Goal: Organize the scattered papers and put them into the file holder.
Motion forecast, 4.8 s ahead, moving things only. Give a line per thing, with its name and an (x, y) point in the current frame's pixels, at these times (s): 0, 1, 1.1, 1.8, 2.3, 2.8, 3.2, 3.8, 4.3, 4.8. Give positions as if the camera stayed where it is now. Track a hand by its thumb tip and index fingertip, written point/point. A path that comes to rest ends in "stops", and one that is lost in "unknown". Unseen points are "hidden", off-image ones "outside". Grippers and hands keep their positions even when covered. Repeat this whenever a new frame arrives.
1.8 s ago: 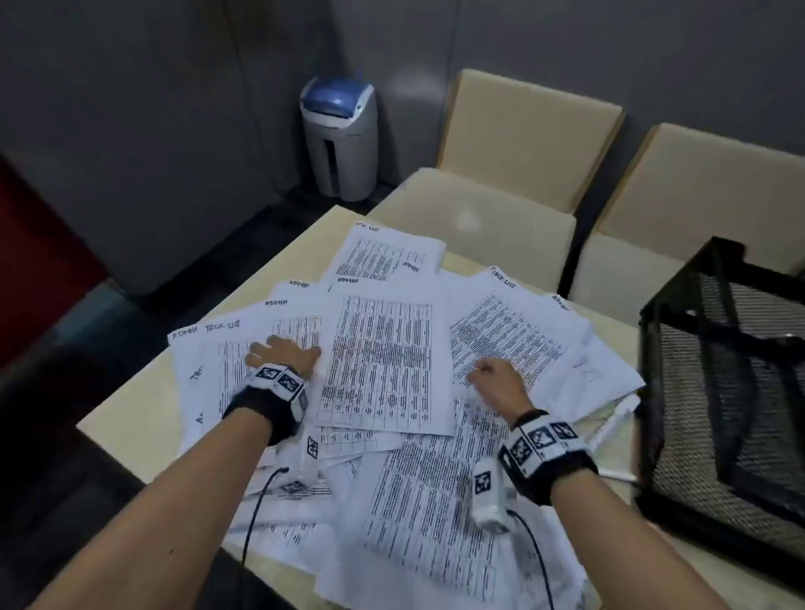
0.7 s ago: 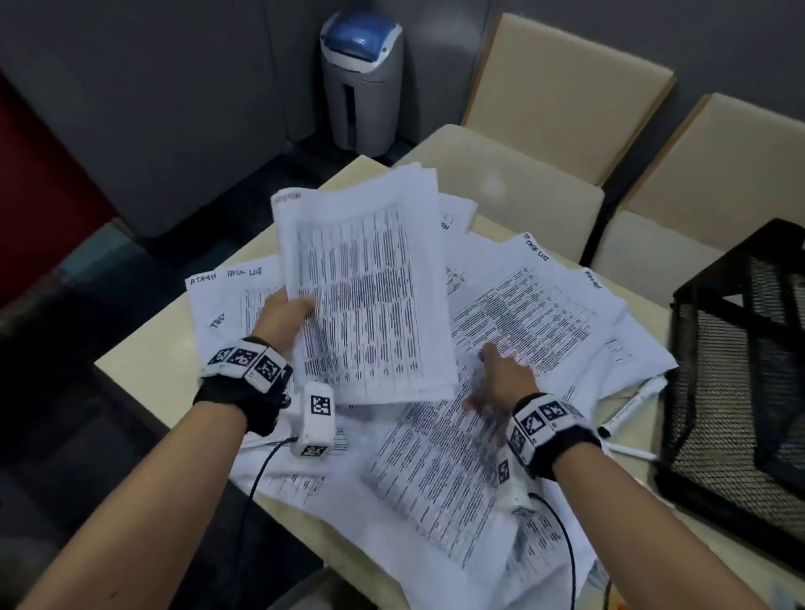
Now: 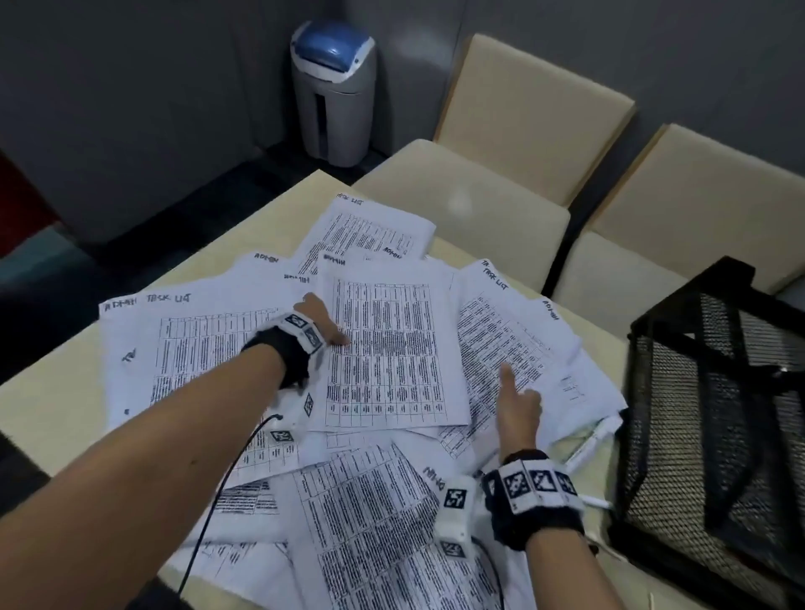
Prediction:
stack of printed papers headed TASK LIST: (390, 346) (267, 367) (277, 371) (307, 342) (306, 323) (366, 369) (387, 358) (391, 463) (470, 298) (396, 314)
left hand: (357, 336)/(313, 309) (185, 397)/(180, 386) (193, 401)/(192, 386) (223, 354)/(219, 347) (250, 332)/(248, 333) (310, 287)/(320, 329) (366, 382)/(337, 361) (305, 393)/(313, 398) (311, 293)/(290, 293) (291, 391)/(265, 420)
right hand: (502, 362)/(518, 392) (411, 355)/(412, 358) (385, 357)/(385, 351) (378, 335)/(369, 333) (448, 403)/(464, 367) (354, 417)/(354, 399) (422, 372)/(434, 359) (445, 481)/(452, 468) (492, 324)/(504, 300) (440, 329)/(441, 326)

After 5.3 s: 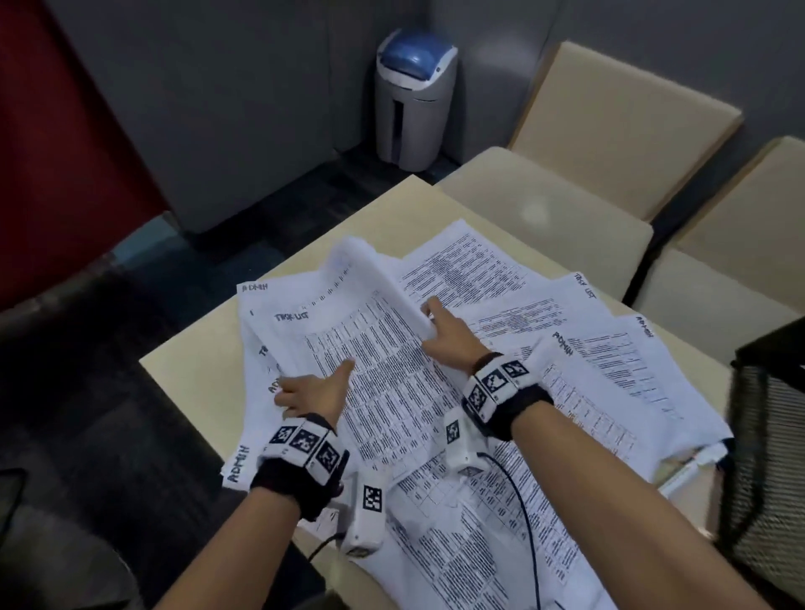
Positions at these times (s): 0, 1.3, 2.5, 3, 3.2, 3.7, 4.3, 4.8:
stack of printed papers headed TASK LIST: (365, 371) (516, 376) (714, 284) outside outside outside stops
stack of printed papers headed ADMIN: hidden hidden hidden outside outside outside (691, 538) (444, 469)
left hand: (349, 354)/(279, 384) (519, 268)/(551, 240) (773, 312)/(779, 309) outside outside (668, 409)/(642, 376) (488, 397)/(446, 370) (286, 389)/(281, 376)
right hand: (426, 346)/(419, 320) (701, 384)/(728, 308) outside outside outside outside (707, 485)/(704, 492) (453, 384)/(451, 369)

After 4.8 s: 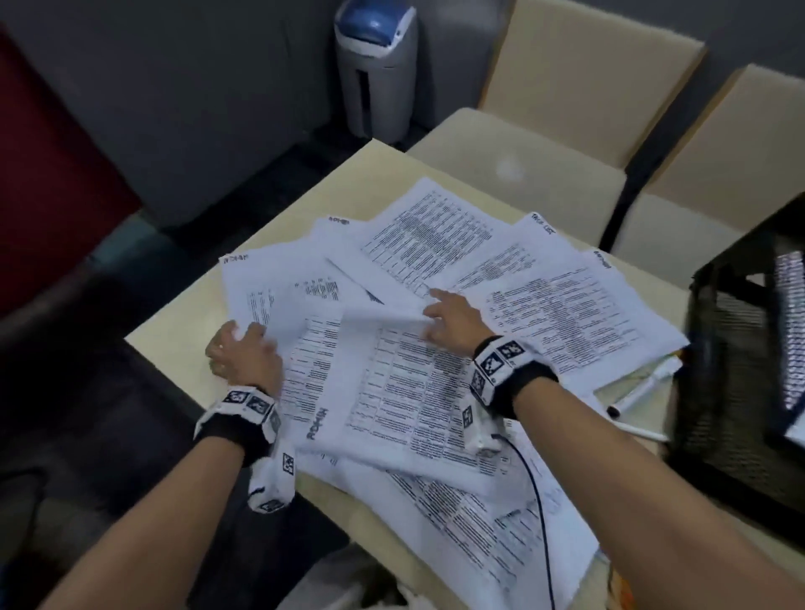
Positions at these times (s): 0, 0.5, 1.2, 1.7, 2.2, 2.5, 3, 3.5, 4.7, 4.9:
stack of printed papers headed ADMIN: (409, 396) (457, 292) (437, 335) (425, 337) (486, 204) (553, 105) (509, 273) outside outside outside
stack of printed table sheets: hidden hidden hidden hidden hidden hidden hidden hidden (499, 390) (481, 384)
left hand: (266, 350)/(260, 340) (331, 250)/(310, 244) (428, 250)/(398, 283) (414, 281)/(367, 277) (418, 222)/(405, 233) (471, 155)/(452, 151) (461, 273)/(455, 274) outside/(798, 147) (416, 347)/(401, 324) (386, 389)/(339, 331)
right hand: (420, 329)/(419, 316) (528, 299)/(529, 291) (498, 324)/(493, 308) (529, 272)/(542, 286) (524, 252)/(533, 237) (595, 188)/(678, 163) (612, 297)/(628, 274) outside (557, 413)/(576, 421) (530, 392)/(563, 364)

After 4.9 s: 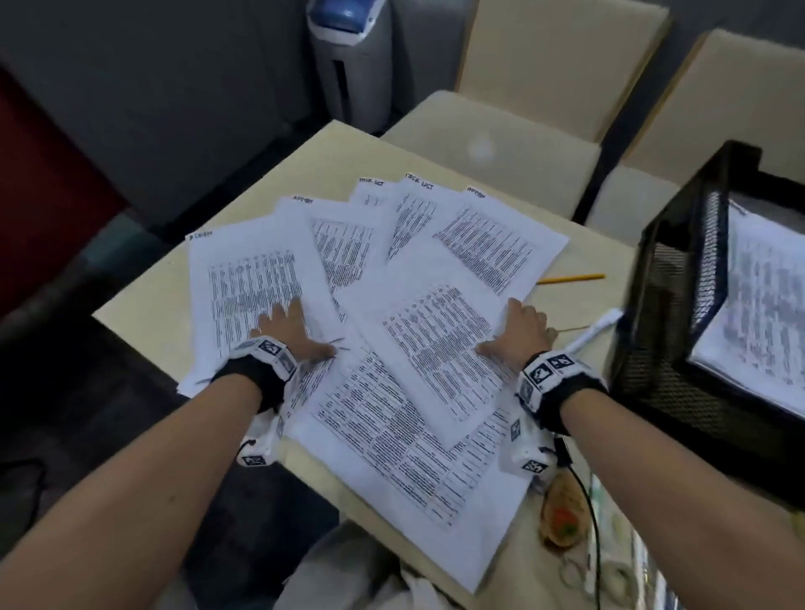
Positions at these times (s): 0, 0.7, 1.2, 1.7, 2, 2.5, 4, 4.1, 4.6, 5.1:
stack of printed table sheets: (428, 340) (378, 276) (319, 280) (286, 226) (340, 320) (390, 258) (394, 250) (398, 227) (402, 232) (584, 409)
left hand: (338, 350)/(294, 299) (248, 283)/(215, 315) (271, 261)/(272, 254) (232, 244)/(234, 233) (296, 288)/(301, 304) (344, 215)/(345, 220) (351, 252)/(344, 238) (339, 227)/(333, 213) (358, 251)/(346, 260) (554, 360)/(536, 356)
right hand: (475, 345)/(508, 318) (428, 298)/(430, 290) (356, 340)/(374, 288) (417, 338)/(406, 331) (423, 238)/(413, 227) (496, 283)/(550, 283) (427, 265)/(440, 244) (456, 260)/(469, 236) (483, 273)/(484, 250) (664, 460)/(656, 447)

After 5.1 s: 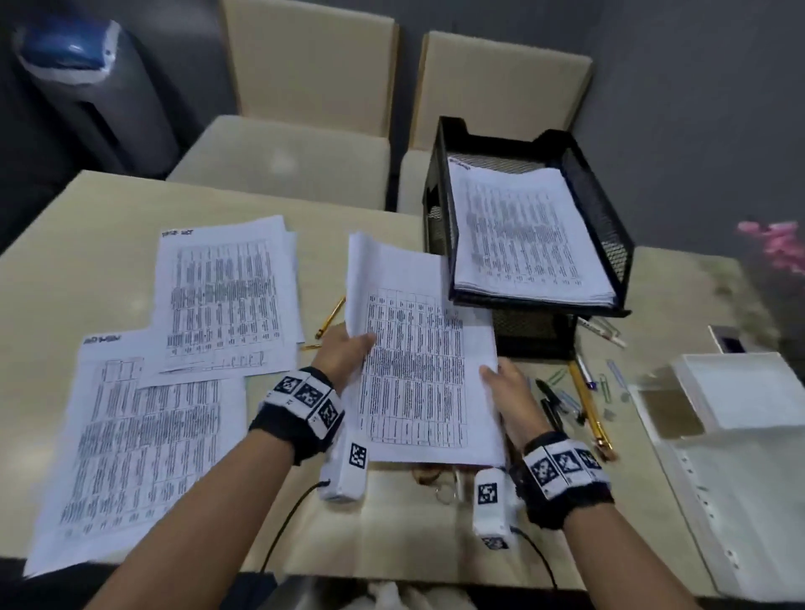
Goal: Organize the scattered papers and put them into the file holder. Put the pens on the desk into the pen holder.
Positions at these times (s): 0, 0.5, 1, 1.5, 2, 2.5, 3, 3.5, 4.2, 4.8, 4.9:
stack of printed table sheets: (421, 358) (517, 341) (495, 317) (495, 317) (495, 317) (495, 317) (495, 317) (495, 317) hidden hidden hidden
thin stack of TASK LIST sheets: (224, 299) (224, 299) (224, 299) (224, 299) (178, 357) (148, 266) (162, 295) (332, 333) (520, 330) (508, 329) (508, 329)
left hand: (373, 330)/(364, 332) (477, 324)/(482, 322) (420, 301)/(414, 295) (131, 362)/(127, 361) (58, 395)/(58, 403) (75, 288)/(82, 275) (22, 246)/(37, 237) (275, 279)/(276, 285) (460, 325)/(465, 324) (467, 338)/(435, 308) (474, 348)/(448, 327)
right hand: (480, 371)/(475, 363) (576, 351)/(577, 333) (568, 338)/(573, 335) (294, 320)/(293, 318) (251, 357)/(270, 335) (235, 326)/(234, 315) (253, 291)/(251, 257) (418, 346)/(406, 336) (575, 334)/(573, 326) (585, 390)/(585, 390) (579, 440)/(582, 439)

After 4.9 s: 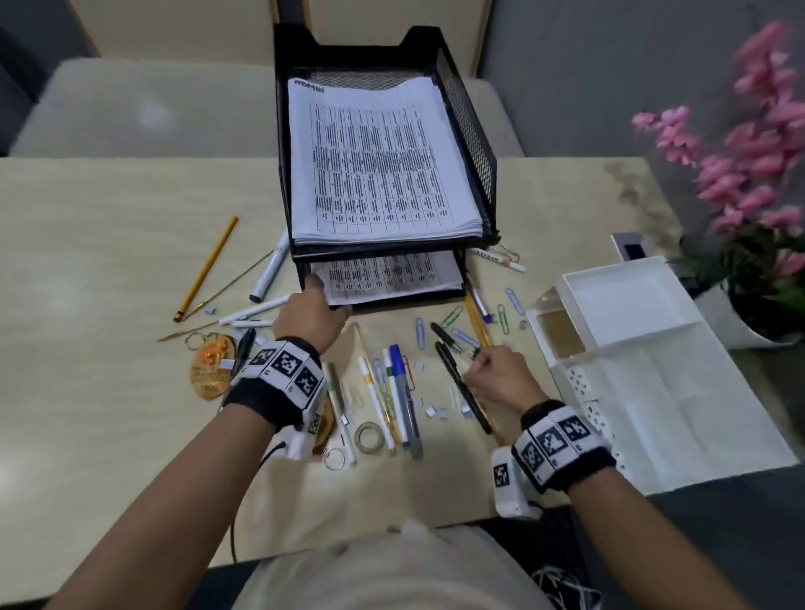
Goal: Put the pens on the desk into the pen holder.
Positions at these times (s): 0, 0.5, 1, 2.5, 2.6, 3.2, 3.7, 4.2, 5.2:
black pen: (462, 384) (428, 358) (308, 357) hidden hidden hidden (694, 392) stops
grey marker with blue cap: (405, 400) (405, 400) (403, 375) (688, 328) (680, 328) (668, 342) (659, 344) stops
white marker pen: (395, 396) (395, 396) (395, 396) (744, 334) (738, 340) (693, 345) (685, 349) stops
white pen with printed label: (497, 259) (497, 259) (497, 259) (497, 259) (497, 259) (497, 259) (482, 251) (488, 263) (481, 278)
white pen with blue ends: (478, 302) (478, 302) (478, 302) (478, 302) (478, 302) (478, 302) (478, 302) (478, 302) (518, 327)
left hand: (347, 304)/(321, 285) (402, 336)/(402, 355) (330, 315)/(335, 336) (716, 329)/(700, 326) (712, 329)/(692, 327) (680, 339)/(679, 308) (433, 283)/(454, 283) (424, 298)/(442, 299) (502, 276)/(521, 294)
right hand: (469, 380)/(471, 378) (448, 378)/(444, 380) (407, 400)/(417, 400) (738, 359)/(764, 311) (737, 364)/(755, 316) (723, 363)/(717, 331) (504, 253)/(492, 243) (507, 282)/(502, 278) (517, 340)/(520, 345)

